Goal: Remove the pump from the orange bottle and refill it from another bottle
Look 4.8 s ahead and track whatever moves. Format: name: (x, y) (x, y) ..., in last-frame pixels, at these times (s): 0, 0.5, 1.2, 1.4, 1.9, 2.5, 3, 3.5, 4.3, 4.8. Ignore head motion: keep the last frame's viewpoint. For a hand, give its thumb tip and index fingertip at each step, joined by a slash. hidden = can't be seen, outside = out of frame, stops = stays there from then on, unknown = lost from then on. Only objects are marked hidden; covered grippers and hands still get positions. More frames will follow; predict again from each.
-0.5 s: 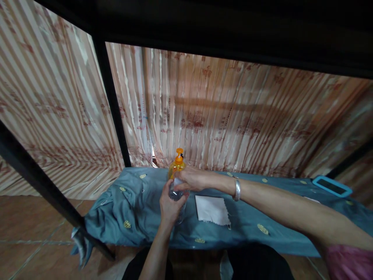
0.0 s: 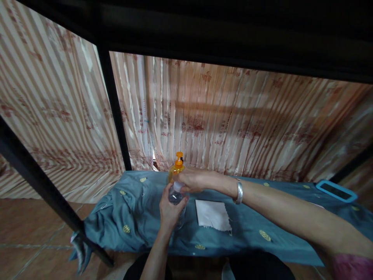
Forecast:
white bottle cap: (178, 184) (214, 202) (249, 220) (255, 219) (259, 223) stops
orange bottle: (175, 173) (175, 173) (175, 173) (175, 173) (175, 173) (175, 173) (175, 177) (209, 187) (212, 196) (214, 195)
orange pump with tube: (179, 161) (179, 161) (179, 161) (179, 161) (179, 161) (179, 161) (177, 161) (218, 163) (221, 174) (223, 177)
left hand: (185, 196)/(173, 184) (185, 196)/(173, 184) (184, 196)/(173, 183) (185, 198)/(172, 184) (184, 205)/(168, 186) (186, 206)/(167, 186) (185, 207)/(167, 187) (186, 216)/(159, 194) (221, 195)/(213, 183) (223, 196)/(213, 184)

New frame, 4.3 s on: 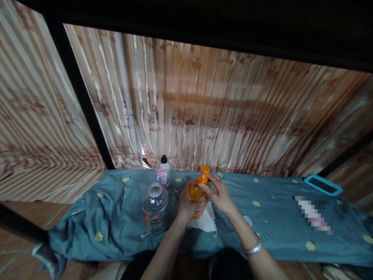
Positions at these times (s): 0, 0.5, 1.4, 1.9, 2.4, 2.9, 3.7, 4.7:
orange pump with tube: (203, 176) (206, 179) (204, 179) (204, 179) (204, 179) (205, 176) (214, 160) (223, 159)
right hand: (200, 185)/(200, 180) (197, 185)/(201, 178) (199, 187)/(202, 175) (199, 186)/(205, 178) (198, 184)/(201, 175) (200, 183)/(201, 175) (211, 169)/(208, 163) (217, 169)/(216, 165)

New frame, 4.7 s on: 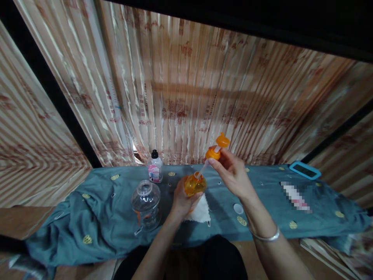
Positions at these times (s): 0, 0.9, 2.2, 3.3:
large clear plastic bottle: (147, 205) (147, 205) (147, 205) (171, 240)
orange bottle: (194, 189) (191, 191) (192, 198) (192, 198)
orange pump with tube: (214, 152) (289, 191) (259, 215) (259, 215)
left hand: (201, 193)/(191, 179) (198, 192)/(190, 178) (153, 241)/(126, 220) (183, 258)/(168, 221)
right hand: (209, 163)/(208, 159) (284, 188)/(281, 189) (215, 250)/(216, 229) (195, 255)/(186, 238)

